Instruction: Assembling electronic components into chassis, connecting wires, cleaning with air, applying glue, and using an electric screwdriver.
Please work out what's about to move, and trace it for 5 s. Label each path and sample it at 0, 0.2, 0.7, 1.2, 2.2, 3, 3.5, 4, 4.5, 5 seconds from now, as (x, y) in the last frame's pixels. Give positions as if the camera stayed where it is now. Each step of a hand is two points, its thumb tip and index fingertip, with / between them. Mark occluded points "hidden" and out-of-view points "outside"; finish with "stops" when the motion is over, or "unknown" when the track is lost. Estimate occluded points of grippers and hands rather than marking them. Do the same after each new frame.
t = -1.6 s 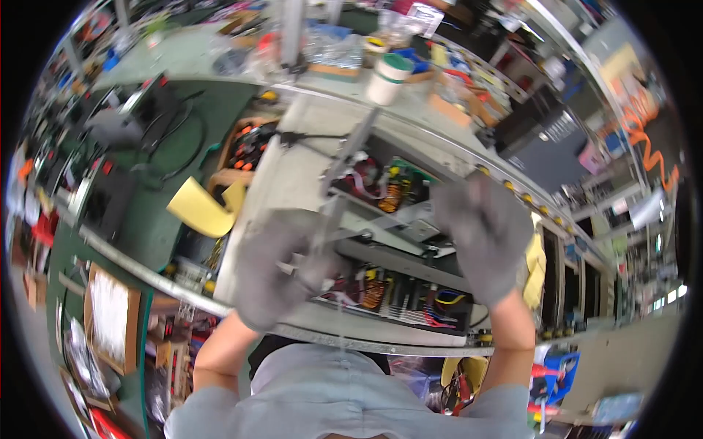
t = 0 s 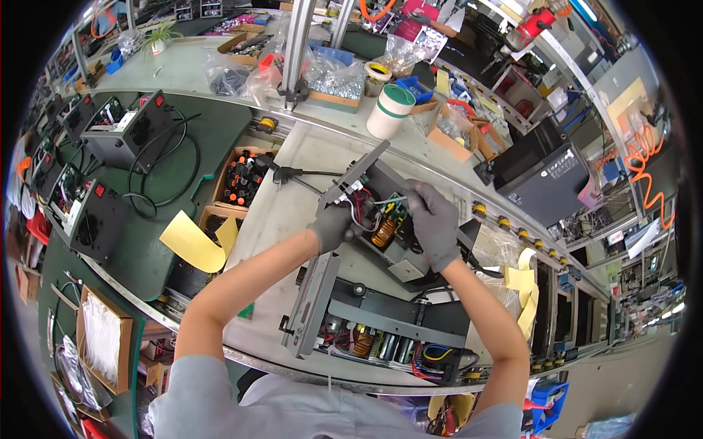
white cable tie: (389, 201) (385, 200) (383, 200) (371, 208) (376, 203) (375, 205) (368, 209) (389, 203) hidden hidden
left hand: (360, 222)/(363, 221) (360, 215)/(363, 216) (358, 216)/(363, 211) (342, 219)/(345, 213) (367, 213)/(368, 209) (367, 212)/(369, 208) (369, 217)/(367, 206) (346, 213)/(348, 200) (281, 188)/(289, 180) (266, 186)/(279, 176)
right hand: (412, 196)/(410, 186) (410, 196)/(408, 187) (409, 196)/(409, 188) (383, 211)/(378, 201) (389, 207)/(380, 196) (386, 207)/(378, 195) (378, 217)/(377, 208) (497, 265)/(493, 247) outside outside

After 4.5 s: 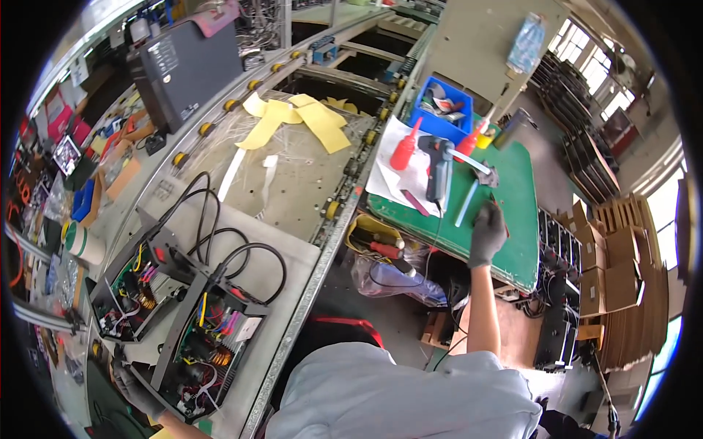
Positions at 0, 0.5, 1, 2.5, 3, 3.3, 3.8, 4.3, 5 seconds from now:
white cable tie: (217, 406) (217, 406) (217, 406) (217, 406) (217, 406) (217, 406) (217, 406) (231, 400) (237, 358)
white cable tie: hidden hidden hidden (132, 316) (131, 323) (132, 324) (137, 415) hidden hidden
orange-handled wire cutters: (498, 212) (498, 212) (519, 187) (120, 297) (120, 302) (123, 302) (132, 329) (181, 366) (278, 219)
left hand: (118, 370)/(116, 361) (114, 384)/(110, 371) (113, 389)/(106, 377) (143, 331)/(138, 325) (139, 338)/(135, 331) (138, 338)/(134, 331) (133, 414)/(130, 404) (248, 400)/(228, 391) (241, 359)/(205, 344)
right hand: (481, 208)/(482, 204) (486, 216)/(491, 222) (516, 186)/(516, 187) (118, 275)/(105, 277) (110, 283)/(103, 289) (111, 290)/(107, 295) (125, 320)/(111, 323) (179, 369)/(172, 378) (264, 216)/(251, 159)

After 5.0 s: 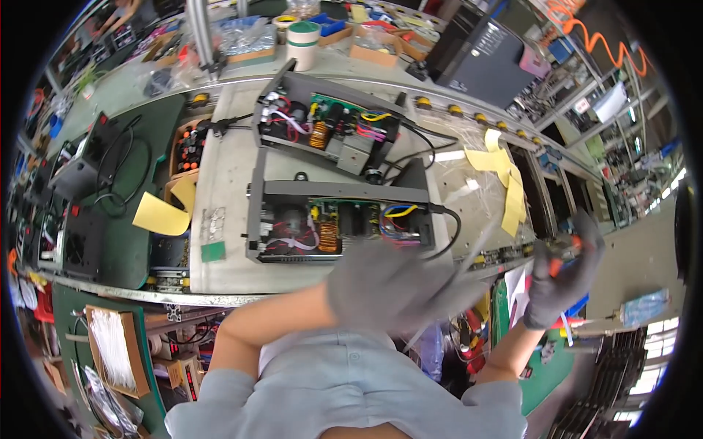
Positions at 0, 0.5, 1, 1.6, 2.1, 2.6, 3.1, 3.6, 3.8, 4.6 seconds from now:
open grey welder chassis with power cord: (335, 219) (335, 219) (318, 215) (310, 214) (305, 223) stops
orange-handled wire cutters: (560, 256) (548, 380) (528, 369) stops
strip of barcode labels: (480, 196) (480, 196) (480, 196) (460, 186) (483, 129) (440, 133) (427, 123) (409, 123) (427, 140) (379, 147)
left hand: (432, 280)/(451, 246) (402, 212)/(396, 172) (353, 202)/(346, 181) (358, 211)/(348, 179) (475, 143)/(457, 119) (451, 118)/(452, 96) (435, 110)/(435, 98) (413, 109)/(412, 105) (377, 91)/(377, 79) (373, 100)/(380, 93)
right hand: (547, 242)/(583, 224) (540, 374)/(542, 382) (550, 332)/(559, 330) (466, 190)/(467, 193) (497, 148)/(504, 145) (479, 133)/(488, 120) (447, 111)/(445, 99) (431, 104)/(426, 103) (425, 103)/(417, 105) (376, 114)/(364, 116)

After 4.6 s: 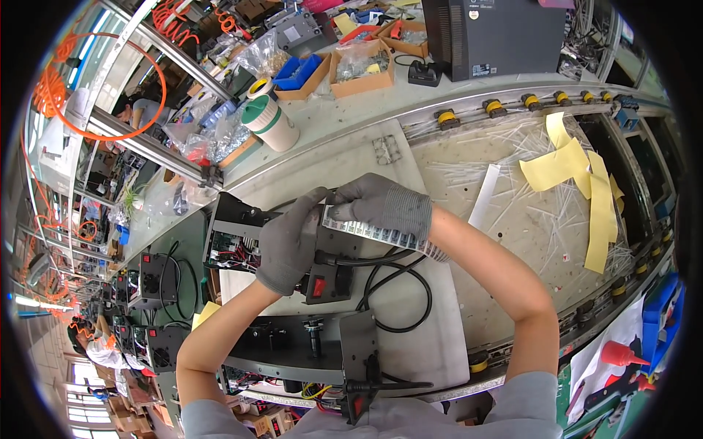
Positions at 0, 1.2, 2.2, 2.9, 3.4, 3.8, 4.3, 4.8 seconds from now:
open grey welder chassis with power cord: (280, 247) (281, 262) stops
strip of barcode labels: (379, 233) (429, 224) (412, 324) (378, 321) (373, 331) (366, 345) (361, 344) (370, 339)
left hand: (315, 212)/(323, 192) (419, 272)/(422, 250) (372, 297)/(366, 270) (352, 310)/(349, 304) (331, 341)/(329, 323) (350, 399)/(336, 329) (347, 399)/(334, 328) (356, 400)/(344, 329)
right hand: (337, 217)/(334, 215) (426, 162)/(420, 162) (389, 286)/(384, 279) (361, 301)/(360, 293) (366, 329)/(363, 317) (354, 348)/(354, 338) (351, 345)/(351, 337) (359, 346)/(357, 333)

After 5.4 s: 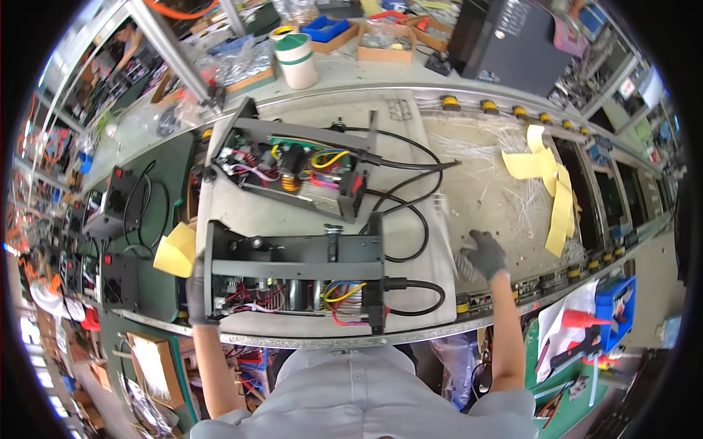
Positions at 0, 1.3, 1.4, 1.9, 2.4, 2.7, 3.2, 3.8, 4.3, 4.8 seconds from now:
open grey welder chassis with power cord: (294, 277) (346, 269) stops
open grey welder chassis with power cord: (294, 165) (294, 165) (294, 165) (294, 165) (294, 165) (338, 168) stops
black knob with orange cap: hidden hidden hidden hidden (205, 184) (227, 235) (265, 298) (261, 295) (261, 298) (267, 300)
black knob with orange cap: hidden hidden hidden hidden (208, 189) (236, 240) hidden hidden hidden hidden
left hand: (197, 264)/(206, 253) (272, 194)/(273, 188) (237, 184)/(234, 177) (239, 189)/(242, 183) (219, 178)/(217, 171) (233, 220)/(246, 214) (287, 297)/(293, 290) (260, 284)/(284, 273) (261, 294)/(285, 278) (275, 298)/(290, 286)
right hand: (471, 249)/(477, 235) (501, 252)/(489, 247) (506, 253)/(493, 246) (563, 231)/(558, 227) (276, 170)/(264, 164) (287, 176)/(284, 176) (301, 150)/(298, 139) (437, 158)/(438, 147) (440, 154)/(443, 144) (468, 145)/(469, 136)

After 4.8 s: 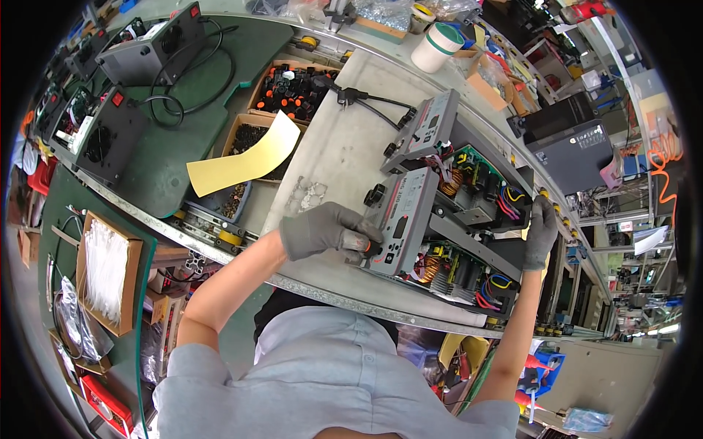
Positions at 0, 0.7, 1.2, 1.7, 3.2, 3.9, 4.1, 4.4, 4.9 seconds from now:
open grey welder chassis with power cord: (459, 168) (459, 168) (459, 168) (459, 168) (461, 164) (459, 171) (459, 171) (455, 171) (475, 182)
black knob with orange cap: hidden hidden (332, 179) (345, 172) (408, 138) hidden hidden hidden hidden
red glue squeeze bottle: (535, 362) (535, 362) (535, 362) (535, 362) (535, 362) (535, 362) (535, 362) (535, 362) (561, 351)
left hand: (366, 247)/(377, 240) (372, 255)/(383, 244) (342, 182)/(358, 164) (349, 162)/(359, 162) (413, 139)/(411, 139) (350, 105)/(358, 93) (379, 82)/(381, 79) (420, 110)/(415, 83) (461, 154)/(477, 117)
right hand: (538, 203)/(539, 197) (540, 202)/(538, 198) (532, 200)/(534, 197) (528, 204)/(531, 199) (527, 210)/(531, 205) (556, 294)/(554, 288) (509, 367)/(510, 364) (501, 370)/(505, 378) (552, 347)/(556, 347)

